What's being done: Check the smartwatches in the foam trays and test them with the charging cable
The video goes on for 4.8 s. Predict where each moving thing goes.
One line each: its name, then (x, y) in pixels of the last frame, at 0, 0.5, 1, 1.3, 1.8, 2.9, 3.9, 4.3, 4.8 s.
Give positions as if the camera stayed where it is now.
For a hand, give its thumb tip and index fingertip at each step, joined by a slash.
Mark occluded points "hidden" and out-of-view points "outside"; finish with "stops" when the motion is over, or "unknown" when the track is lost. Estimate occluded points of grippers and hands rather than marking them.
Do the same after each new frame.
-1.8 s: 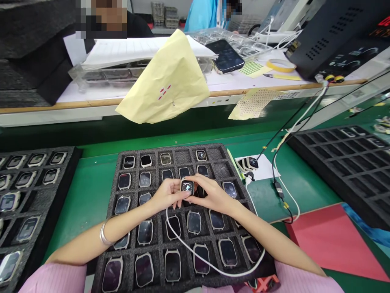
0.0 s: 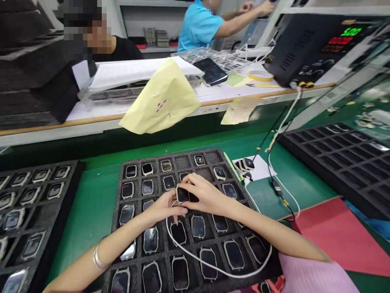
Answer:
white charging cable with black puck: (218, 270) (213, 267) (212, 263) (214, 264) (215, 266) (210, 269) (207, 264) (205, 261) (201, 261)
square silver smartwatch: (183, 195) (179, 197) (179, 196) (180, 196) (181, 198) hidden (201, 174) stops
square silver smartwatch: (184, 176) (184, 176) (184, 176) (184, 176) (184, 176) (176, 188) (167, 199) (165, 199) (162, 198)
left hand: (190, 208)/(190, 193) (186, 200)/(183, 200) (185, 199)/(184, 200) (185, 200)/(184, 199) (187, 207)/(187, 194) (176, 212)/(176, 197) (173, 204)/(172, 202) (170, 204)/(171, 204) (164, 201)/(168, 207)
right hand: (185, 201)/(178, 188) (180, 204)/(173, 191) (208, 175)/(206, 169) (215, 172)/(215, 169) (183, 206)/(177, 191) (177, 192)/(174, 181) (166, 212)/(163, 195) (168, 207)/(162, 194) (166, 196)/(161, 190)

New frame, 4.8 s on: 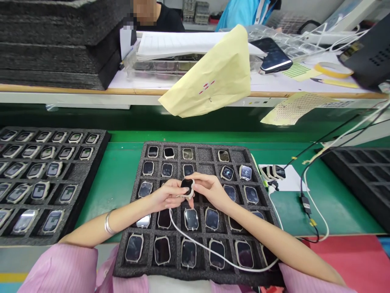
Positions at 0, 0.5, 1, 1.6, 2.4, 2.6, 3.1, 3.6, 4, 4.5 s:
white charging cable with black puck: (222, 258) (223, 259) (218, 265) (222, 266) (206, 256) (204, 252) (210, 257) (217, 261) (215, 258) (211, 250)
square silver smartwatch: (187, 187) (188, 188) (188, 197) (190, 198) (181, 163) (137, 162) (123, 175) stops
square silver smartwatch: (188, 170) (188, 170) (188, 170) (188, 170) (186, 168) (185, 167) (184, 166) (190, 165) (188, 175) (186, 179)
left hand: (189, 191)/(190, 197) (191, 193)/(190, 194) (189, 200)/(189, 204) (189, 201)/(180, 200) (187, 185)/(184, 187) (192, 201)/(187, 187) (190, 194)/(186, 184) (187, 196)/(184, 186) (187, 197)/(185, 188) (180, 189)/(178, 179)
right hand: (191, 186)/(185, 179) (191, 196)/(184, 179) (195, 201)/(184, 187) (197, 205)/(186, 188) (176, 172)/(170, 158) (137, 173)/(133, 157) (169, 165)/(167, 164) (188, 173)/(187, 164) (186, 186)/(182, 171) (184, 182)/(182, 173)

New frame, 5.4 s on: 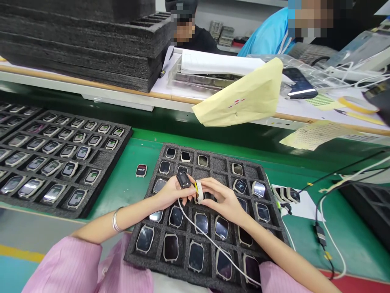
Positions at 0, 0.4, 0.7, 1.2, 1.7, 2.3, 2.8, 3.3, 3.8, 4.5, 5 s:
white charging cable with black puck: (223, 252) (221, 253) (221, 255) (222, 257) (220, 258) (220, 255) (219, 255) (219, 256) (212, 251) (210, 250) (204, 248)
square silver smartwatch: (199, 191) (196, 198) (196, 201) (198, 187) (190, 190) (191, 193) (191, 194) (191, 194) (190, 195) (200, 173) (197, 174)
left hand: (197, 189)/(195, 184) (197, 197)/(189, 183) (198, 200)/(190, 185) (194, 211)/(196, 196) (198, 198)/(187, 201) (197, 199)/(187, 202) (197, 200)/(185, 204) (197, 201)/(186, 203) (196, 202)/(191, 203) (182, 202)/(184, 197) (180, 205)/(184, 196)
right hand: (201, 201)/(196, 183) (199, 209)/(191, 189) (198, 211)/(189, 193) (200, 194)/(197, 180) (193, 199)/(185, 185) (191, 201)/(186, 184) (190, 205)/(186, 184) (189, 203)/(186, 187) (189, 204)/(187, 189) (193, 178)/(192, 169) (181, 180)/(181, 170)

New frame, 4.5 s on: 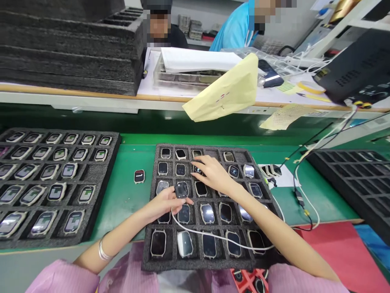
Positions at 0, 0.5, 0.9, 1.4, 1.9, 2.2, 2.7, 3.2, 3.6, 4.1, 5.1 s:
white charging cable with black puck: (222, 238) (217, 238) (217, 239) (216, 237) (215, 236) (215, 237) (211, 236) (214, 241) (213, 239) (212, 238) (212, 235)
square silver smartwatch: (180, 169) (185, 171) (180, 191) (179, 197) (179, 196) (178, 194) (175, 192) (176, 211) (177, 202) (177, 197) (176, 191)
left hand: (188, 201)/(187, 195) (187, 203)/(187, 194) (187, 198)/(185, 195) (186, 201)/(183, 200) (185, 202)/(182, 202) (181, 196)/(179, 209) (177, 193)/(180, 203) (176, 216)/(177, 217) (179, 206)/(181, 213) (181, 201)/(182, 206) (176, 189)/(178, 194)
right hand: (192, 175)/(190, 166) (182, 179)/(180, 169) (182, 200)/(174, 186) (180, 205)/(174, 189) (180, 206)/(175, 190) (176, 203)/(174, 188) (177, 193)/(171, 186) (181, 214)/(172, 201) (182, 207)/(172, 192) (181, 205)/(172, 189) (174, 195)/(170, 184)

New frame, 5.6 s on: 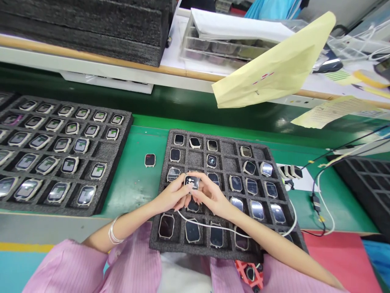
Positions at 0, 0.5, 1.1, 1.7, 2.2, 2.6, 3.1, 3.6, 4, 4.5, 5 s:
square silver smartwatch: (192, 183) (193, 192) (193, 189) (194, 191) (198, 183) (194, 185) (189, 185) (189, 186) (195, 178) (193, 157) (193, 158)
square silver smartwatch: (175, 155) (175, 155) (175, 155) (175, 155) (175, 155) (175, 155) (175, 155) (175, 155) (175, 155) (175, 155) (182, 177)
left hand: (194, 183)/(196, 181) (196, 191)/(198, 191) (197, 192)/(197, 184) (195, 195)/(199, 187) (201, 202)/(196, 196) (198, 196)/(192, 197) (191, 189)/(188, 186) (191, 191)/(186, 188) (196, 190)/(196, 183) (187, 192)/(183, 194) (185, 199)/(184, 186)
right hand: (192, 191)/(187, 175) (200, 193)/(189, 180) (195, 204)/(189, 177) (201, 193)/(190, 178) (197, 191)/(193, 176) (194, 192)/(188, 175) (189, 196)/(185, 173) (192, 195)/(185, 175) (197, 183)/(191, 170) (182, 160)/(180, 152) (182, 182)/(178, 170)

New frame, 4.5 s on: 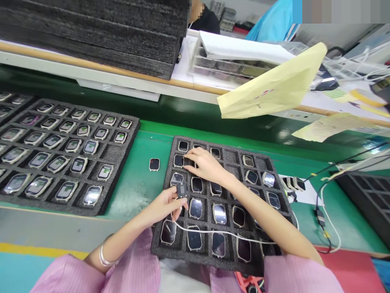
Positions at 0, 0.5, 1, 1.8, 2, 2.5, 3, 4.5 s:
white charging cable with black puck: (227, 233) (224, 233) (221, 230) (220, 228) (221, 228) (222, 229) (225, 239) (226, 256)
square silver smartwatch: (179, 161) (185, 183) (177, 194) (176, 194) (177, 195) (178, 196) (182, 161) (188, 171)
square silver smartwatch: (177, 179) (177, 179) (177, 179) (177, 179) (177, 179) (177, 179) (177, 179) (175, 210)
left hand: (190, 197)/(186, 200) (188, 204)/(187, 192) (185, 196)/(184, 193) (182, 196)/(182, 195) (183, 195)/(183, 196) (182, 197)/(183, 195) (193, 220)/(192, 208) (190, 223)/(183, 214)
right hand: (186, 166)/(184, 159) (186, 188)/(182, 176) (180, 198)/(176, 184) (179, 199)/(175, 186) (180, 200)/(176, 186) (180, 201)/(176, 189) (181, 165)/(183, 156) (181, 219)/(179, 207)

